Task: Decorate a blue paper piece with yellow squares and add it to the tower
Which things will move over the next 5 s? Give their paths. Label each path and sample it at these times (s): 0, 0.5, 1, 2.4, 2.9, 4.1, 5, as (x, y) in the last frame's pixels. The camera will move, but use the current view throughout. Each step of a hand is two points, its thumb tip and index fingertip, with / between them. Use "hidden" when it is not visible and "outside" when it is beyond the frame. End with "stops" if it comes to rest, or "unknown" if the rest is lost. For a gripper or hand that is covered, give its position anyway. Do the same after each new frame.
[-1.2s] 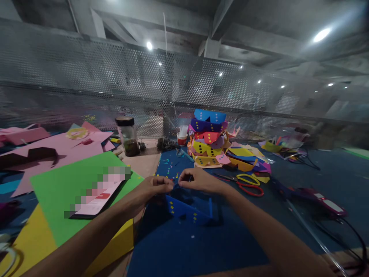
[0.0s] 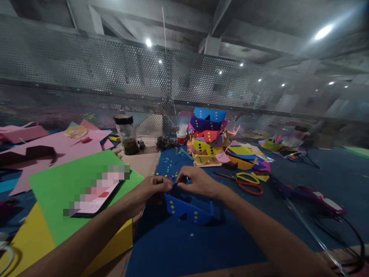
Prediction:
blue paper glasses with yellow squares: (186, 209) (187, 207) (187, 209) (187, 201) (187, 198) stops
right hand: (180, 185)/(178, 184) (179, 184)/(175, 182) (181, 185)/(179, 185) (192, 170)/(188, 171) (204, 176)/(204, 178) (201, 182)/(202, 185) (179, 183)/(173, 183)

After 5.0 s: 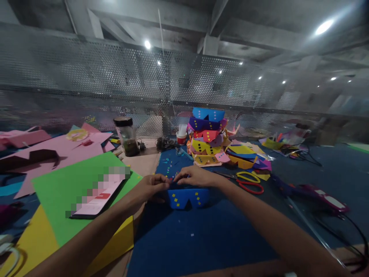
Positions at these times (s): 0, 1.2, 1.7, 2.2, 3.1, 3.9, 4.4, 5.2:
blue paper glasses with yellow squares: (188, 197) (186, 194) (187, 185) (188, 190) stops
left hand: (173, 185)/(171, 184) (170, 180)/(170, 182) (169, 182)/(172, 173) (171, 182)/(172, 173) (172, 185)/(172, 180) (172, 183)/(170, 179) (172, 181)/(169, 178) (171, 181)/(166, 180)
right hand: (178, 184)/(173, 183) (186, 183)/(185, 186) (188, 177)/(187, 180) (185, 181)/(183, 182) (174, 182)/(173, 183) (177, 178)/(171, 176) (177, 177)/(173, 177) (175, 180)/(173, 178)

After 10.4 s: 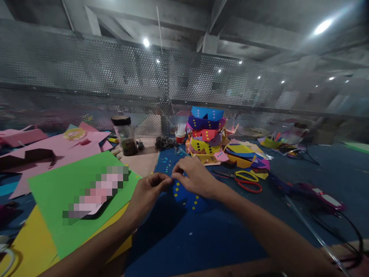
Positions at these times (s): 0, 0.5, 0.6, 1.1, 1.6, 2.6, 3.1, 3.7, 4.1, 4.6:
blue paper glasses with yellow squares: (187, 194) (182, 185) (181, 184) (180, 185) (180, 186) (183, 181) (185, 182) (196, 177) (206, 177) (205, 180)
left hand: (173, 180)/(172, 184) (166, 174)/(166, 175) (165, 173)/(165, 174) (165, 173)/(165, 171) (165, 174)/(164, 176) (165, 173)/(167, 168) (167, 176)/(168, 169) (165, 176)/(166, 170) (164, 178)/(165, 174) (164, 177)/(166, 174)
right hand: (173, 176)/(176, 176) (180, 172)/(179, 172) (182, 172)/(179, 173) (182, 177)/(182, 178) (183, 179)/(182, 180) (185, 173)/(184, 174) (187, 174)/(185, 175) (199, 169)/(195, 170) (207, 169)/(205, 171) (206, 173)/(204, 175)

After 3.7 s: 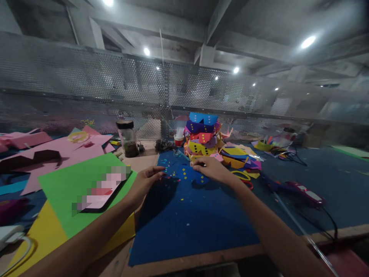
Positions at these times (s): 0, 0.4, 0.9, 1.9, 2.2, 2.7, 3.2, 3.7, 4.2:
blue paper glasses with yellow squares: (193, 175) (202, 175) (202, 178) (209, 135) (214, 114) (212, 110) (209, 112) (192, 132) (172, 162)
left hand: (165, 173)/(166, 168) (164, 175)/(165, 172) (164, 175)/(166, 172) (171, 178)/(172, 175) (171, 179)/(173, 177) (171, 179)/(173, 178) (171, 179)/(172, 177) (170, 171)/(171, 165) (182, 179)/(184, 173)
right hand: (195, 167)/(192, 169) (203, 168)/(202, 170) (202, 172)/(200, 174) (214, 128)/(210, 131) (219, 107)/(216, 110) (215, 102)/(213, 104) (213, 105)/(211, 107) (194, 124)/(191, 127) (175, 151)/(172, 153)

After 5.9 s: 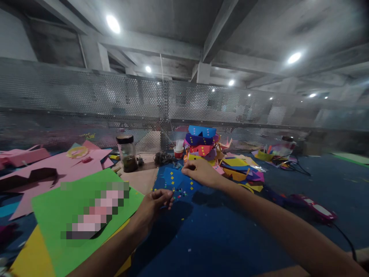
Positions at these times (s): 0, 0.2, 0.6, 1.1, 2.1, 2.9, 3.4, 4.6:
blue paper glasses with yellow squares: (181, 180) (179, 179) (171, 184) (180, 175) (184, 178) (200, 168) (206, 163) (205, 156)
left hand: (175, 194)/(173, 199) (181, 202)/(181, 205) (184, 204)/(183, 205) (186, 208)/(183, 222) (184, 214)/(184, 217) (183, 212)/(186, 215) (184, 216)/(184, 217) (185, 217)/(184, 222)
right hand: (184, 171)/(182, 173) (182, 169)/(180, 171) (174, 173)/(171, 174) (184, 166)/(182, 168) (188, 169)/(185, 170) (202, 160)/(201, 163) (209, 154)/(208, 158) (210, 149)/(208, 151)

